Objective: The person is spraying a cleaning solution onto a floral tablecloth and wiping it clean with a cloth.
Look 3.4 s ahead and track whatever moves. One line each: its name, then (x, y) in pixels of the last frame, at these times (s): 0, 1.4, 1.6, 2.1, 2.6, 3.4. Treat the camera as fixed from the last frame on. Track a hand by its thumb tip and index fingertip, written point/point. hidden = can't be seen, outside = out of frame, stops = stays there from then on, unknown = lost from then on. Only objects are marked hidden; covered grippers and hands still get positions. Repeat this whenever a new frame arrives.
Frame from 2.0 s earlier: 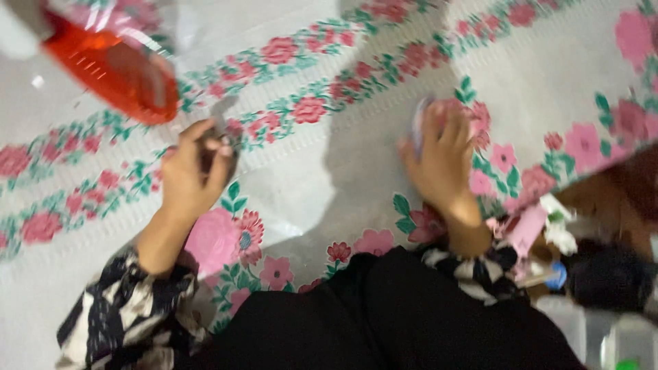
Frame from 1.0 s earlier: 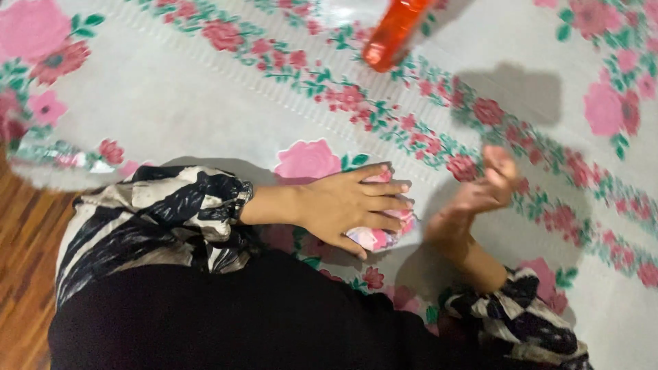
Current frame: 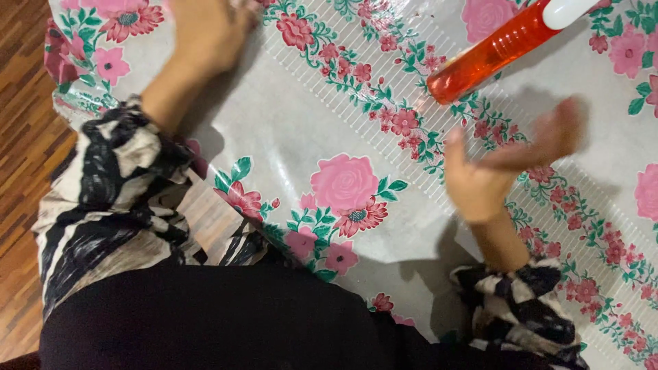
pink patterned cloth: (239, 6) outside outside outside outside outside
orange spray bottle: (496, 51) (489, 102) (468, 73) (505, 58) (561, 112) (507, 146)
left hand: (263, 14)/outside outside outside outside outside outside
right hand: (463, 131)/(567, 128) (479, 62)/(493, 8) (457, 18)/outside outside (572, 52)/(569, 44) (495, 99)/(507, 68)

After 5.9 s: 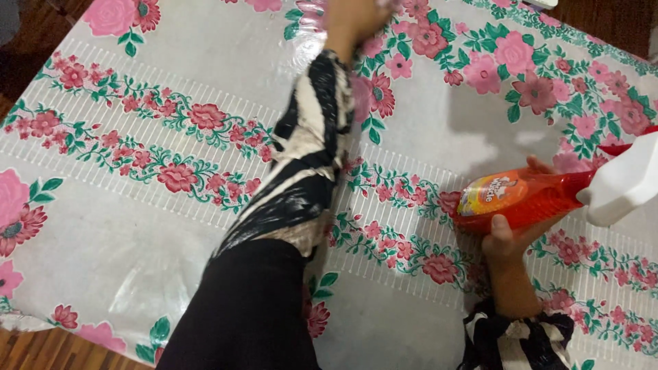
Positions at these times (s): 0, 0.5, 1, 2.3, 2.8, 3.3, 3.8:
pink patterned cloth: hidden hidden (288, 27) hidden (352, 236) (138, 165) (208, 244)
orange spray bottle: (545, 193) (533, 203) stops
right hand: (499, 214)/(568, 179) (499, 228)/(584, 209) (393, 295)/(419, 289) (369, 261)/(372, 238) (381, 264)/(388, 235) (381, 282)/(386, 251) (373, 272)/(378, 249)

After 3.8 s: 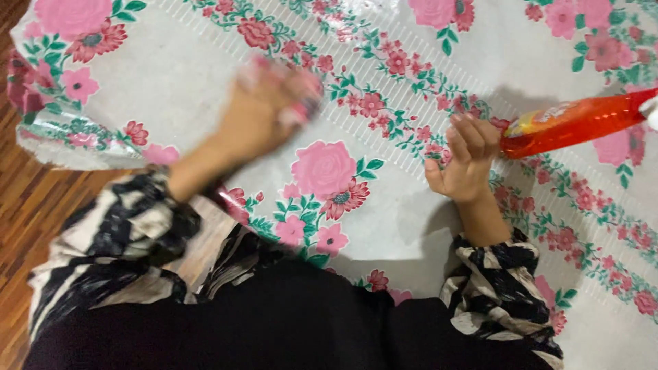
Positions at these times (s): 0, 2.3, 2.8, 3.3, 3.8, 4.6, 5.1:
pink patterned cloth: (288, 88) hidden (533, 39) (503, 17) outside outside (486, 46)
right hand: (431, 157)/(454, 126) (409, 153)/(415, 131) (414, 151)/(417, 134) (419, 146)/(422, 129) stops

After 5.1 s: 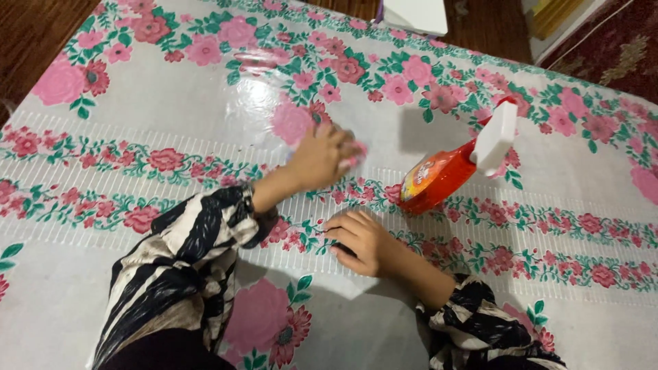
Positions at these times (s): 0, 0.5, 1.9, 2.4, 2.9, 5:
pink patterned cloth: (341, 150) (283, 102) (217, 75) (286, 112) (314, 124) hidden
left hand: (348, 164)/(356, 148) (295, 106)/(295, 90) (229, 82)/(223, 73) (291, 115)/(290, 105) (315, 130)/(319, 112) unknown

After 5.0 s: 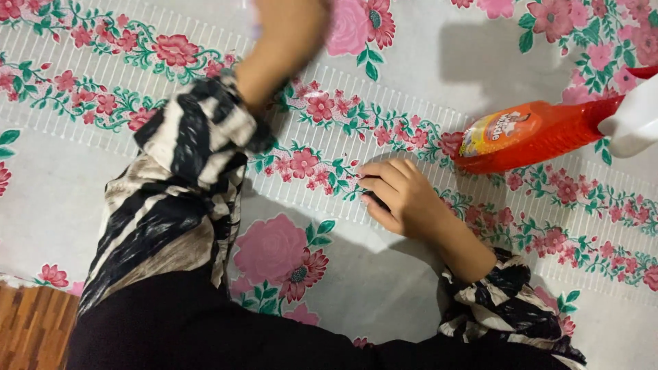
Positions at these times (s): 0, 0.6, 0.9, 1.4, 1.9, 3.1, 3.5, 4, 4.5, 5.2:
pink patterned cloth: hidden (264, 3) outside (356, 43) (358, 14) (341, 34) outside (353, 118) (173, 32) (344, 160)
right hand: (366, 200)/(364, 186) (368, 200)/(364, 187) (368, 198)/(366, 185) (370, 193)/(369, 182) (371, 196)/(370, 184) (372, 199)/(370, 186) (376, 199)/(373, 188) (375, 196)/(374, 184) (378, 195)/(376, 184) (386, 191)/(382, 184)

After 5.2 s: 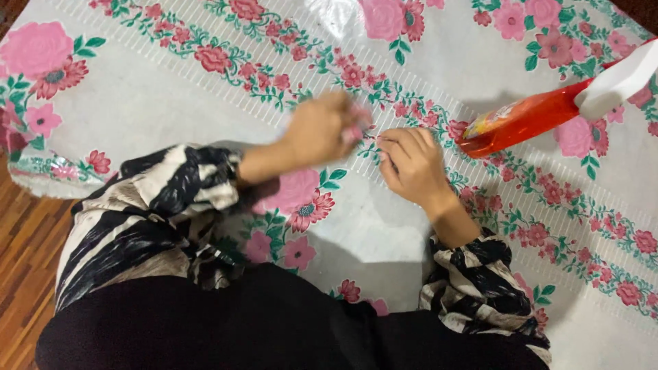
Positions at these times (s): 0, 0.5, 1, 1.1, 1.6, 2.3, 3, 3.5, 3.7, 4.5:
pink patterned cloth: (350, 121) (204, 69) (143, 104) (188, 122) (319, 181) outside outside (424, 55) (406, 103) (323, 238)
left hand: (356, 131)/(359, 116) (216, 70)/(211, 68) (161, 112)/(136, 88) (209, 128)/(189, 105) (332, 198)/(348, 174) outside outside (436, 63)/(437, 50) (415, 109)/(422, 97) (316, 251)/(338, 241)
right hand: (383, 154)/(380, 146) (383, 152)/(380, 145) (383, 155)/(378, 147) (385, 155)/(380, 147) (437, 163)/(436, 160) (456, 168)/(458, 166) (430, 176)/(437, 178) (428, 173)/(433, 166) (425, 181)/(430, 174) (422, 194)/(426, 198)

